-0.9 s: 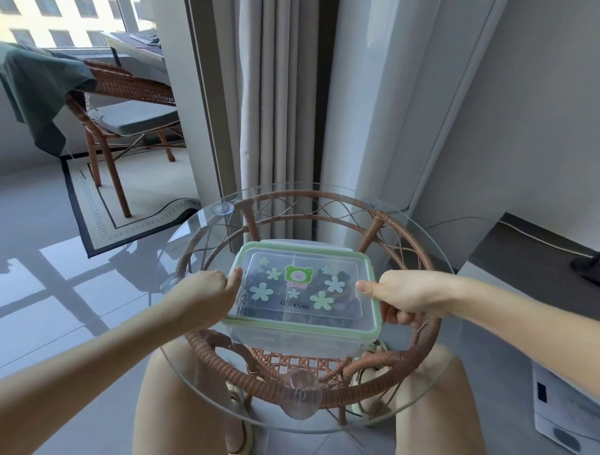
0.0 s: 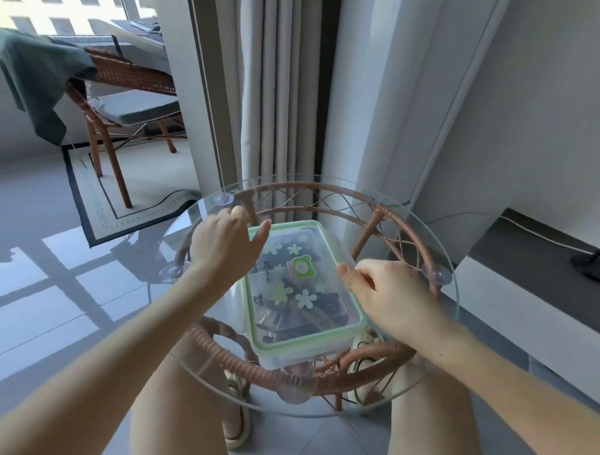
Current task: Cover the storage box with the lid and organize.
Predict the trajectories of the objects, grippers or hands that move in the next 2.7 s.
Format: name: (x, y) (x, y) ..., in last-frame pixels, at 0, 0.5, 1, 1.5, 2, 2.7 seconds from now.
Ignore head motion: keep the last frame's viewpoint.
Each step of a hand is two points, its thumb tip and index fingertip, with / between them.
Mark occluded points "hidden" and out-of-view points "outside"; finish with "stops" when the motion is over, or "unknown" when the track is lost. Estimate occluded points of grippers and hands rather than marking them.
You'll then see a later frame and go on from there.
clear storage box with green-rimmed lid: (300, 291) (299, 289) (262, 295) (167, 274) (45, 290) (249, 299)
left hand: (270, 220)/(240, 232) (257, 269)/(238, 312) (196, 290)/(198, 308) (101, 288)/(105, 285) outside (207, 299)/(209, 304)
right hand: (331, 265)/(355, 299) (322, 270)/(344, 314) (269, 318)/(268, 347) (200, 277)/(177, 334) (287, 250)/(298, 239) (287, 250)/(297, 239)

